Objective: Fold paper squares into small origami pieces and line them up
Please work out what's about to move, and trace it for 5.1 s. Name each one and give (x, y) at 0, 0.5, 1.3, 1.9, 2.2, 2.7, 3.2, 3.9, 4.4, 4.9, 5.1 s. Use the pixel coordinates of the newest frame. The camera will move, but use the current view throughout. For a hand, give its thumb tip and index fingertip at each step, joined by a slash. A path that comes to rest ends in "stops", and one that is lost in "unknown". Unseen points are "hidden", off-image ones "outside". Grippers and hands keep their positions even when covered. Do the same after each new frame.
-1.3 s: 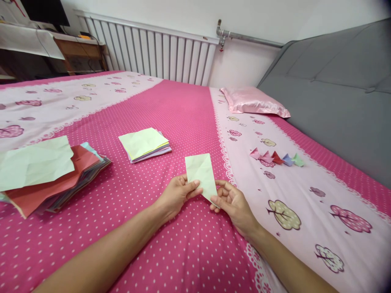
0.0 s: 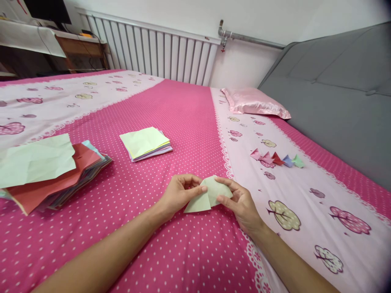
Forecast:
pale green folded origami paper: (208, 194) (208, 196) (209, 204) (209, 198) (206, 190) (210, 196) (221, 203) (214, 200) (208, 191) stops
left hand: (208, 188)/(204, 188) (209, 189)/(205, 181) (213, 196)/(214, 196) (207, 184)/(207, 195) (201, 177)/(205, 182) (203, 181)/(209, 186) (210, 185)/(218, 192) (217, 204)/(220, 184) (200, 192)/(213, 177) (203, 183)/(212, 182) (199, 180)/(208, 179)
right hand: (218, 196)/(217, 179) (220, 193)/(219, 195) (217, 196)/(215, 195) (231, 183)/(224, 189) (228, 188)/(217, 175) (224, 189)/(217, 176) (214, 199)/(215, 178) (218, 198)/(213, 183) (223, 203)/(209, 183) (210, 202)/(205, 196) (207, 210)/(205, 190)

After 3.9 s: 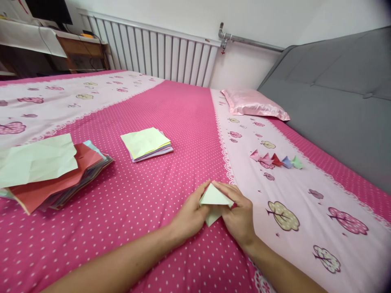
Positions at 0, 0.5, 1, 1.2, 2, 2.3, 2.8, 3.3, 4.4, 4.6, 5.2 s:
pale green folded origami paper: (215, 200) (209, 191) (207, 194) (206, 191) (206, 190) (207, 191) (213, 195) (213, 198) (211, 217) (209, 228) (214, 188)
left hand: (218, 204)/(221, 184) (201, 192)/(214, 178) (204, 184)/(213, 182) (200, 180)/(209, 179) (195, 175)/(210, 174) (197, 176)/(212, 176) (213, 204)/(222, 186) (212, 189)/(222, 188) (214, 200)/(218, 210) (219, 213)/(217, 225) (217, 202)/(218, 194)
right hand: (219, 199)/(214, 183) (223, 203)/(210, 183) (211, 202)/(206, 196) (208, 210)/(206, 190) (208, 210)/(208, 184) (212, 199)/(208, 188) (216, 195)/(214, 195) (218, 194)/(228, 190) (222, 197)/(217, 181) (219, 207)/(212, 190) (222, 193)/(218, 187)

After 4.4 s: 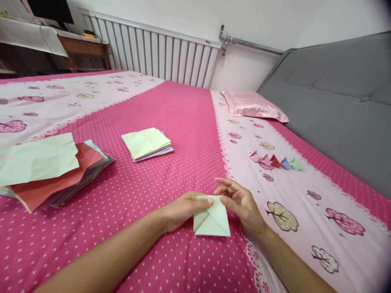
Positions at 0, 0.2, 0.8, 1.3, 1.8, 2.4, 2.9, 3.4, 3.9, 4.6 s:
pale green folded origami paper: (211, 216) (209, 227) (214, 188) (221, 191) (218, 190) (217, 191) (217, 196) (215, 195) (213, 195) (214, 200)
left hand: (214, 200)/(218, 210) (219, 212)/(218, 224) (217, 202)/(218, 194) (217, 197)/(221, 193) (210, 193)/(213, 184) (213, 196)/(214, 183) (214, 201)/(216, 187) (213, 202)/(217, 190) (213, 193)/(208, 193) (214, 194)/(215, 188)
right hand: (222, 196)/(217, 181) (219, 206)/(213, 190) (222, 193)/(219, 187) (220, 194)/(218, 189) (233, 196)/(225, 181) (235, 192)/(227, 181) (226, 195)/(223, 185) (222, 195)/(217, 190) (223, 194)/(221, 192) (224, 192)/(227, 185)

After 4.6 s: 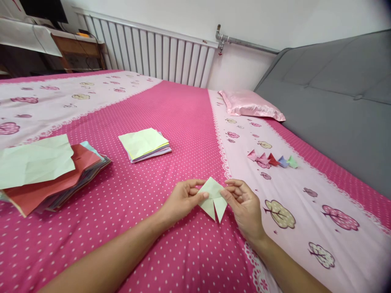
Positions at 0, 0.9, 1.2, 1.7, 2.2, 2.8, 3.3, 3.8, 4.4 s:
pale green folded origami paper: (213, 199) (207, 201) (210, 197) (210, 193) (211, 190) (206, 192) (205, 191) (204, 190) (207, 184)
left hand: (212, 194)/(213, 188) (207, 190)/(212, 199) (204, 184)/(211, 182) (213, 197)/(213, 199) (203, 182)/(210, 196) (212, 196)/(210, 203) (211, 194)/(211, 204) (214, 202)/(212, 201) (213, 197)/(213, 196)
right hand: (222, 192)/(225, 185) (217, 200)/(212, 193) (221, 194)/(216, 191) (216, 197)/(214, 187) (218, 194)/(220, 181) (219, 198)/(216, 194) (216, 200)/(212, 194) (219, 198)/(217, 195) (220, 196)/(220, 192)

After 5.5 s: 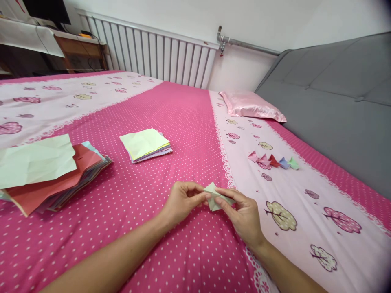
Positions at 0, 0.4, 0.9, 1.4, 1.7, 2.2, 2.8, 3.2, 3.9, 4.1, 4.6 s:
pale green folded origami paper: (214, 197) (214, 200) (212, 202) (217, 198) (217, 199) (216, 197) (210, 191) (209, 192) (210, 196) (210, 196) (214, 210)
left hand: (213, 195)/(211, 197) (213, 197)/(209, 191) (215, 202)/(213, 203) (213, 198)/(219, 199) (220, 212)/(218, 193) (213, 194)/(213, 198) (206, 186)/(208, 192) (205, 185)/(207, 191) (208, 186)/(208, 192) (207, 187)/(209, 192) (214, 199)/(212, 204)
right hand: (218, 199)/(215, 190) (218, 199)/(214, 197) (219, 203)/(213, 200) (222, 199)/(220, 197) (221, 198)/(222, 198) (227, 195)/(220, 193) (220, 207)/(216, 194) (219, 205)/(216, 193) (219, 206)/(215, 196) (220, 205)/(214, 196) (224, 198)/(220, 195)

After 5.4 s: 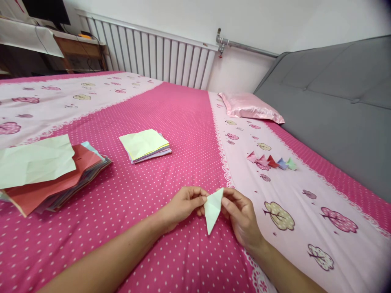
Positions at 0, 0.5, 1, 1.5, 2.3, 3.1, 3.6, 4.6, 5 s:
pale green folded origami paper: (213, 209) (214, 208) (215, 211) (219, 204) (208, 200) (213, 206) (214, 205) (211, 200) (213, 208)
left hand: (212, 198)/(212, 203) (211, 196)/(213, 198) (214, 198)/(209, 199) (224, 213)/(228, 201) (218, 208)/(218, 200) (218, 212)/(216, 219) (219, 211)/(222, 218) (213, 198)/(212, 209) (215, 206)/(211, 216)
right hand: (223, 199)/(219, 193) (220, 200)/(217, 189) (211, 205)/(210, 195) (221, 203)/(216, 196) (216, 203)/(211, 184) (216, 200)/(217, 206) (218, 197)/(216, 199) (216, 199)/(215, 203) (216, 199)/(212, 199)

